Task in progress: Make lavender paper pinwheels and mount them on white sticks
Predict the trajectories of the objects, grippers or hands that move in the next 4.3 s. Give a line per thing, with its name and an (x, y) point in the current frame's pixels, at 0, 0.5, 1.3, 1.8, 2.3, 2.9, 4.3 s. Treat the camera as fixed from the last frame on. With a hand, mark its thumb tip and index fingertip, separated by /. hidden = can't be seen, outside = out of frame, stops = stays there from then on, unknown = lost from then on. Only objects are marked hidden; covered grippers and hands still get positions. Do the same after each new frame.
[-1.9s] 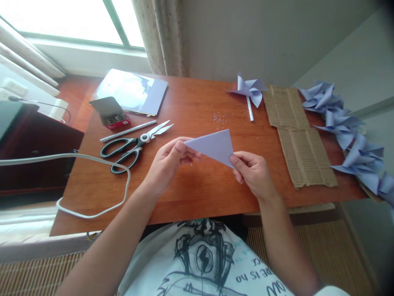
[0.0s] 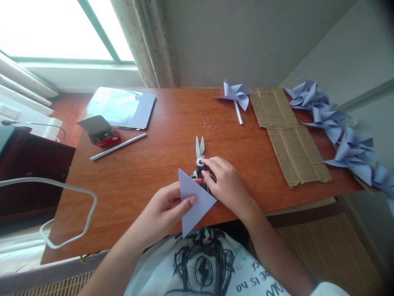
lavender paper square: (194, 201) (175, 178) (176, 152) (179, 157) (177, 157) (179, 156) (170, 150)
black and white scissors: (201, 168) (207, 167) (221, 160) (210, 170) (208, 171) (213, 172) (217, 148)
left hand: (197, 197)/(203, 187) (177, 177)/(179, 178) (177, 147)/(178, 147) (182, 152)/(181, 159) (181, 152)/(181, 158) (184, 153)/(181, 161) (172, 146)/(172, 146)
right hand: (204, 172)/(199, 164) (218, 174)/(212, 164) (228, 177)/(221, 158) (212, 182)/(202, 172) (208, 184)/(200, 172) (205, 186)/(207, 167) (210, 158)/(213, 149)

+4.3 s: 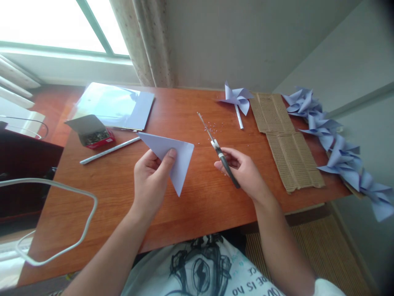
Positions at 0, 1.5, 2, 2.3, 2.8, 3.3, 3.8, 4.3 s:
lavender paper square: (172, 156) (180, 160) (179, 160) (180, 160) (181, 161) (182, 161) (186, 162) (189, 160)
black and white scissors: (220, 154) (266, 162) (239, 162) (244, 158) (252, 161) (245, 157) stops
left hand: (175, 152)/(174, 151) (182, 156)/(183, 155) (182, 156)/(183, 154) (182, 156)/(183, 153) (183, 156)/(184, 155) (184, 156)/(185, 155) (190, 157)/(190, 157) (198, 162)/(195, 163)
right hand: (214, 164)/(216, 154) (265, 171)/(272, 164) (241, 171)/(244, 166) (246, 169)/(248, 156) (256, 172)/(256, 162) (248, 167)/(248, 157) (236, 165)/(238, 151) (194, 178)/(197, 149)

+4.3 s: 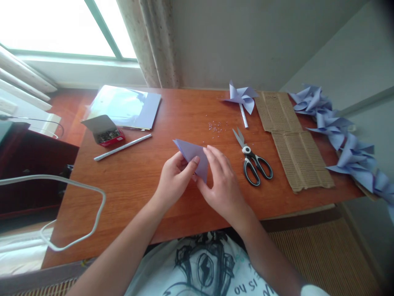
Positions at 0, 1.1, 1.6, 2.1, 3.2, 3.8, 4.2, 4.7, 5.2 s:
lavender paper square: (195, 157) (208, 162) (212, 157) (206, 160) (205, 169) (209, 169) (215, 171) (218, 172) (212, 170)
left hand: (203, 158)/(200, 159) (210, 164)/(209, 150) (207, 161)/(204, 146) (202, 163)/(201, 148) (201, 165)/(202, 156) (210, 168)/(209, 164) (211, 173)/(212, 166) (206, 165)/(209, 163) (198, 157)/(198, 157)
right hand: (200, 174)/(202, 146) (218, 172)/(216, 149) (224, 164)/(224, 154) (219, 171)/(220, 156) (227, 171)/(230, 149) (229, 164)/(226, 155) (228, 162)/(223, 160) (229, 146)/(226, 151) (231, 144)/(229, 151)

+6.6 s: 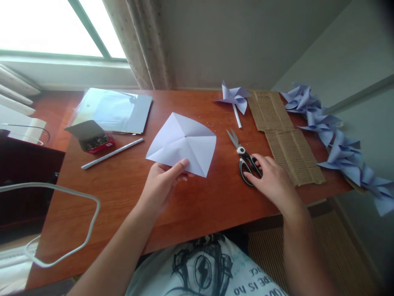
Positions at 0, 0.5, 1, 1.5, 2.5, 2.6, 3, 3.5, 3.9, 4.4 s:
lavender paper square: (185, 141) (172, 136) (164, 133) (160, 134) (165, 140) (166, 141) (169, 141) stops
black and white scissors: (244, 156) (240, 163) (222, 178) (214, 187) (206, 189) stops
left hand: (190, 160)/(189, 163) (184, 156)/(182, 160) (177, 154)/(178, 159) (175, 153)/(178, 159) (181, 154)/(183, 157) (181, 155)/(184, 158) (184, 156)/(186, 162) stops
right hand: (246, 170)/(249, 157) (250, 183)/(236, 167) (223, 194)/(214, 182) (223, 204)/(210, 185) (212, 207)/(204, 186) (212, 206)/(204, 186) (213, 206)/(205, 186) (212, 207)/(204, 187) (212, 206)/(205, 186) (214, 208)/(204, 187)

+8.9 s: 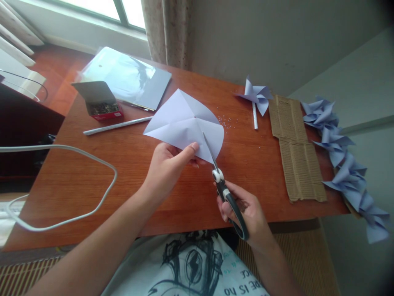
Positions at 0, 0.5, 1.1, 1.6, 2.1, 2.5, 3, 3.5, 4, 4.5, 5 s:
lavender paper square: (189, 124) (192, 126) (201, 132) (200, 132) (200, 132) (200, 132) (200, 131) (202, 130) (193, 118) (221, 156) (226, 175)
black and white scissors: (221, 184) (223, 187) (225, 182) (224, 181) (224, 180) (223, 180) (224, 180) (222, 182) (231, 189) (276, 155) (276, 154)
left hand: (203, 146)/(202, 153) (203, 148)/(202, 156) (211, 157)/(206, 168) (210, 156)/(207, 168) (209, 157)/(207, 168) (210, 156)/(207, 167) (209, 156)/(207, 166) (209, 156)/(206, 168) (196, 147)/(194, 155) (210, 177)/(208, 174) (213, 189)/(215, 176)
right hand: (221, 202)/(214, 184) (229, 206)/(213, 187) (225, 200)/(213, 180) (223, 199)/(212, 179) (221, 198)/(214, 179) (222, 198)/(214, 178) (221, 198)/(213, 179) (222, 201)/(214, 182) (225, 216)/(222, 182) (279, 166)/(256, 156) (257, 170)/(258, 157)

